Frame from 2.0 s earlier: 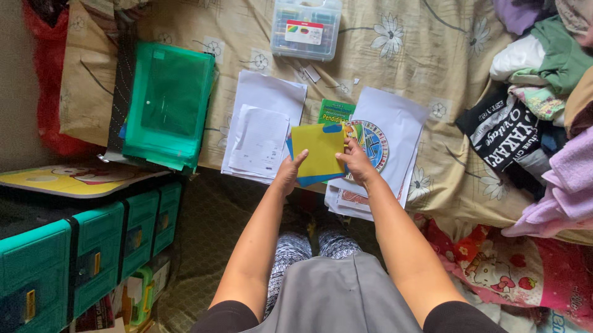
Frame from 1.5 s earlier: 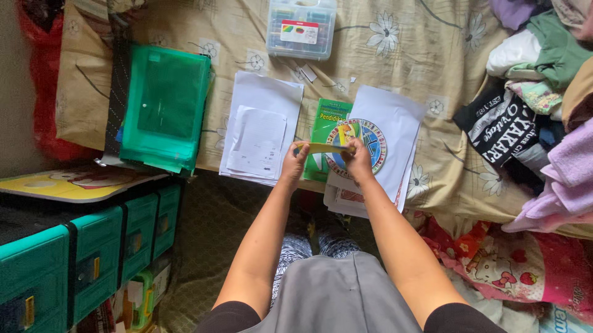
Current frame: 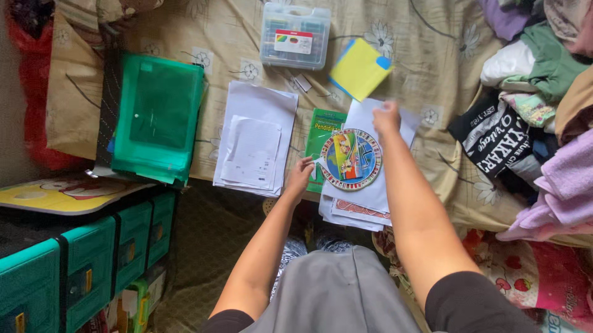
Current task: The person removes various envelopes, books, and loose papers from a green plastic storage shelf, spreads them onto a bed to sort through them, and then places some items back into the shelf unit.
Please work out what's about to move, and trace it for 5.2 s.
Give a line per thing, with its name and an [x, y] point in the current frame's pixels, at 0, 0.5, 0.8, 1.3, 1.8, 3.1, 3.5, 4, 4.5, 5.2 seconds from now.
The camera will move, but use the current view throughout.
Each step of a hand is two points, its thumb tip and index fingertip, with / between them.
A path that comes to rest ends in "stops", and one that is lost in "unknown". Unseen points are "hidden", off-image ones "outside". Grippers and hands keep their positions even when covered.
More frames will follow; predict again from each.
round blue cardboard wheel with small colorful booklet: [351, 159] [348, 156] [347, 160] [351, 160] [354, 151] [368, 45] stops
blank white paper sheet: [379, 153] [379, 153] [379, 153] [379, 153] [379, 153] [377, 151] [377, 152] [386, 166] [400, 168] [306, 149]
left hand: [313, 166]/[312, 159] [322, 169]/[321, 164] [319, 169]/[319, 163] [314, 164]/[314, 157] [331, 172]/[329, 159] [332, 187]/[328, 167] [335, 180]/[326, 166] [341, 197]/[343, 179] [339, 187]/[337, 176] [273, 165]/[270, 157]
right hand: [374, 109]/[381, 104] [372, 154]/[380, 146] [369, 161]/[372, 156] [369, 168]/[374, 160] [369, 165]/[375, 160] [388, 172]/[410, 169] [387, 173]/[396, 177] [399, 173]/[408, 176] [409, 185]/[421, 179] [330, 154]/[331, 149]

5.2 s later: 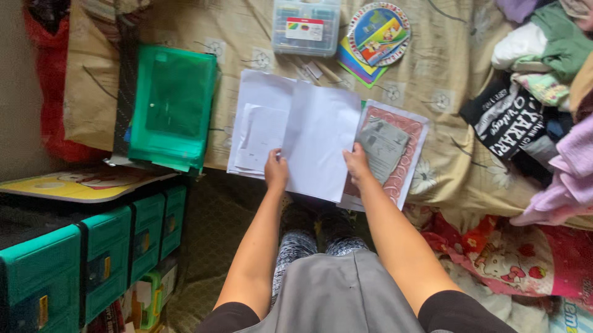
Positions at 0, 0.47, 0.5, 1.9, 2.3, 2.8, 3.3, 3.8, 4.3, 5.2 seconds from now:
blank white paper sheet: [320, 141] [278, 131] [278, 132] [278, 123] stops
gray printed leaflet: [382, 148] [382, 148] [382, 148] [381, 151] [378, 150] [378, 149] [363, 146] [394, 54] [394, 45] [394, 45]
red swirl-patterned sheet: [385, 157] [385, 157] [385, 157] [385, 157] [385, 157] [385, 157] [385, 157] [381, 160] [384, 158] [371, 151]
left hand: [283, 159]/[281, 151] [251, 153]/[246, 145] [251, 154]/[245, 144] [346, 181]/[344, 167] [347, 179]/[343, 160] [357, 158]/[343, 146] [339, 157]/[333, 144] [336, 162]/[333, 154] [344, 169]/[340, 158] [332, 165]/[326, 157]
right hand: [342, 148]/[343, 143] [311, 142]/[315, 130] [313, 143]/[317, 130] [376, 165]/[389, 166] [373, 164]/[388, 167] [372, 164]/[385, 164] [376, 153]/[377, 144] [418, 88]/[425, 82] [404, 167]/[415, 166] [390, 156]/[391, 152]

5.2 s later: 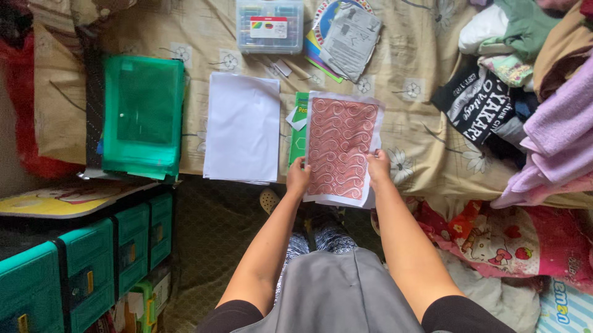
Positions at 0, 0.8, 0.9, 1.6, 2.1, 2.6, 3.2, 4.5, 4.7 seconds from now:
red swirl-patterned sheet: [340, 149] [251, 147] [246, 145] [258, 123] stops
Bear cover notebook stack: hidden [361, 142] [361, 142] [361, 142] [358, 128] [350, 131] [355, 133] [350, 134] [348, 136]
left hand: [310, 165]/[304, 158] [235, 164]/[230, 158] [232, 162]/[227, 156] [278, 157]/[273, 146] [329, 163]/[325, 150] [337, 153]/[327, 152] [328, 158]/[325, 144] [329, 138]/[328, 129] [327, 140]/[324, 129]
right hand: [365, 151]/[367, 147] [290, 150]/[291, 141] [285, 150]/[288, 138] [352, 146]/[352, 143] [373, 148]/[385, 142] [368, 159]/[371, 155] [381, 133]/[377, 134] [362, 130]/[361, 131] [359, 131]/[359, 131]

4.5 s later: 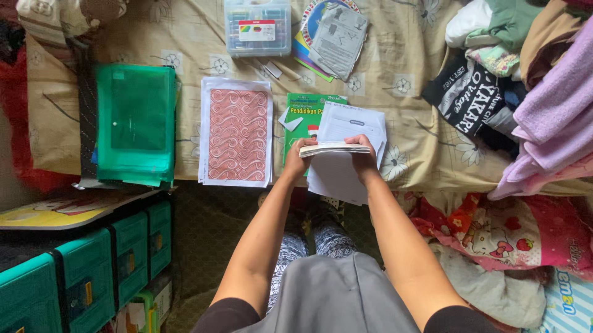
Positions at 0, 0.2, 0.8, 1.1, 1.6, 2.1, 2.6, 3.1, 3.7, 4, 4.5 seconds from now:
Bear cover notebook stack: [335, 149] [333, 151] [323, 141] [324, 166] [325, 137] [316, 153] [317, 162] stops
white printed worksheets: [347, 157] [347, 157] [347, 157] [347, 157] [347, 157] [347, 157] [352, 159] [368, 143] [250, 167] [236, 166] [243, 166]
left hand: [316, 152]/[314, 143] [313, 154]/[311, 143] [307, 148]/[302, 142] [298, 161]/[300, 169] [287, 159]/[294, 160] [298, 169]/[288, 157] [301, 168]/[295, 157] [295, 160]/[293, 154] [238, 171]/[230, 164] [222, 172]/[214, 168] [221, 174]/[213, 168]
right hand: [349, 143]/[347, 144] [346, 144]/[346, 144] [346, 147]/[347, 139] [342, 161]/[341, 153] [346, 145]/[348, 137] [348, 159]/[354, 151] [363, 170]/[368, 169] [384, 148]/[393, 143] [291, 168]/[293, 163] [275, 168]/[277, 165] [278, 164]/[287, 158]

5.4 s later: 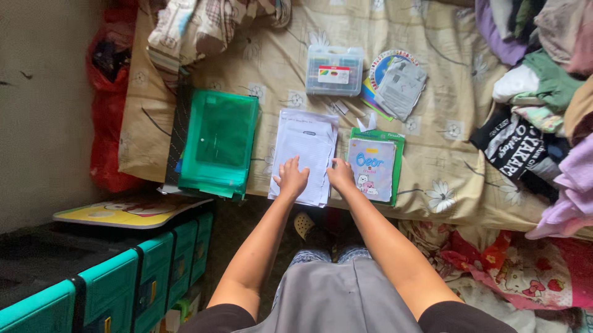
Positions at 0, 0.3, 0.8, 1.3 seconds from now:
left hand: [307, 168]/[295, 155] [318, 169]/[305, 152] [327, 175]/[312, 150] [323, 246]/[311, 225]
right hand: [329, 167]/[334, 159] [331, 170]/[336, 157] [330, 175]/[328, 155] [326, 253]/[317, 232]

